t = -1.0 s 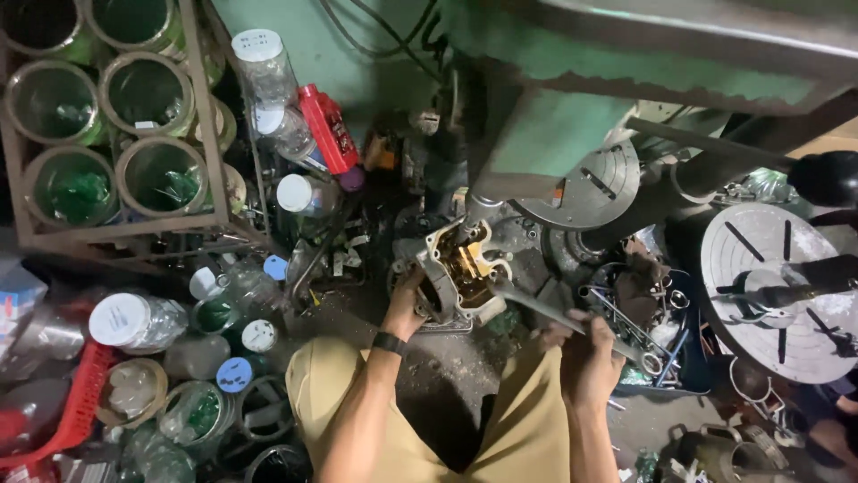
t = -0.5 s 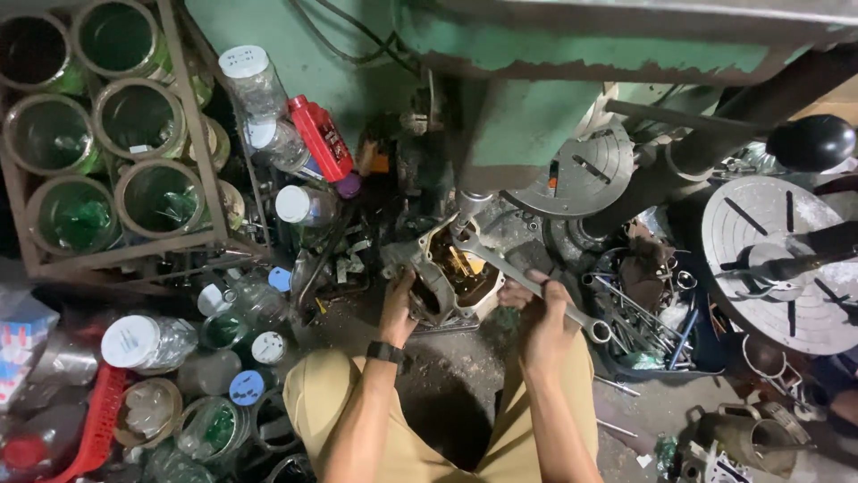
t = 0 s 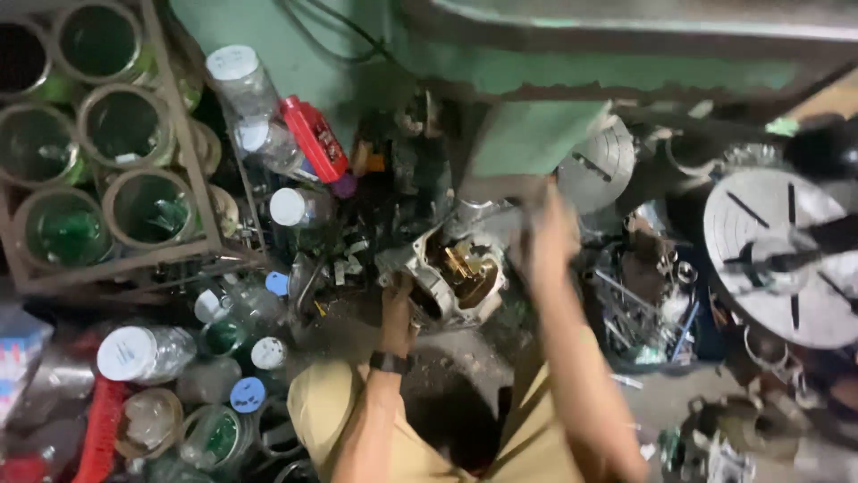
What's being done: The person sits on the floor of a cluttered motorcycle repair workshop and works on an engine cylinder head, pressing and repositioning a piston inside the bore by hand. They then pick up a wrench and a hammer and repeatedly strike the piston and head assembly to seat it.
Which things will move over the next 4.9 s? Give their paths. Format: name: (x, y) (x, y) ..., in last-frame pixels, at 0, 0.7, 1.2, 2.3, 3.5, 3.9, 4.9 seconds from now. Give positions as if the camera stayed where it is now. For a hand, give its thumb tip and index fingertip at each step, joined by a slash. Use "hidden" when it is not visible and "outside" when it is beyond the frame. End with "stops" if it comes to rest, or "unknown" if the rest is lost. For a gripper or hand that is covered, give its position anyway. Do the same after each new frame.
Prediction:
metal engine cylinder head: (450, 275) (420, 275) (414, 273) (422, 282) (421, 276) (426, 278) (414, 274)
large steel combination wrench: (520, 219) (429, 228) (360, 173) (375, 236) (464, 355) (543, 323) (546, 336)
right hand: (544, 192)/(520, 194) (410, 244)/(422, 224) (371, 177)/(372, 171) (348, 225)/(363, 216) (458, 359)/(459, 363) (560, 329)/(541, 307) (484, 345)/(499, 323)

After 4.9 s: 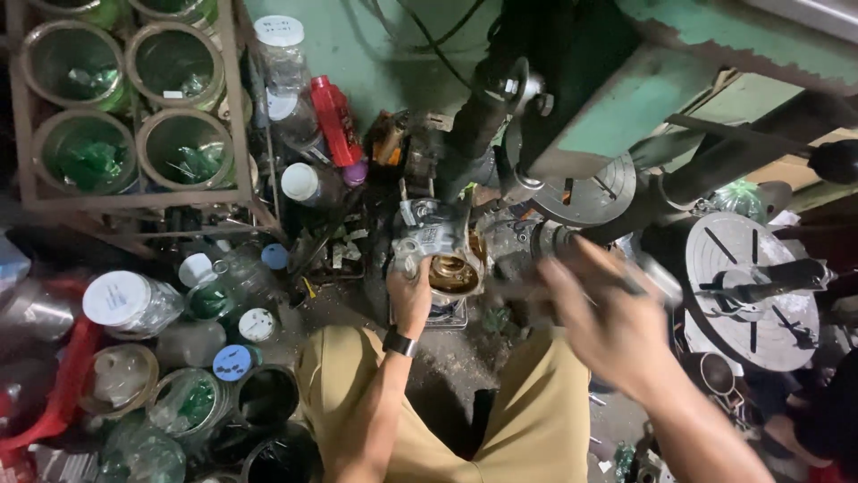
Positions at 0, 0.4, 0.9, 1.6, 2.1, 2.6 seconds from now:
large steel combination wrench: (610, 268) (434, 114) (430, 138) (561, 380) (438, 164) (431, 147)
left hand: (428, 257)/(426, 252) (427, 257)/(423, 251) (428, 253)/(423, 262) (423, 266)/(426, 272) (423, 266)/(419, 261) (422, 269)/(418, 268)
right hand: (555, 275)/(563, 263) (442, 107)/(445, 98) (436, 153)/(450, 143) (524, 329)/(529, 332) (432, 151)/(451, 159) (437, 151)/(445, 159)

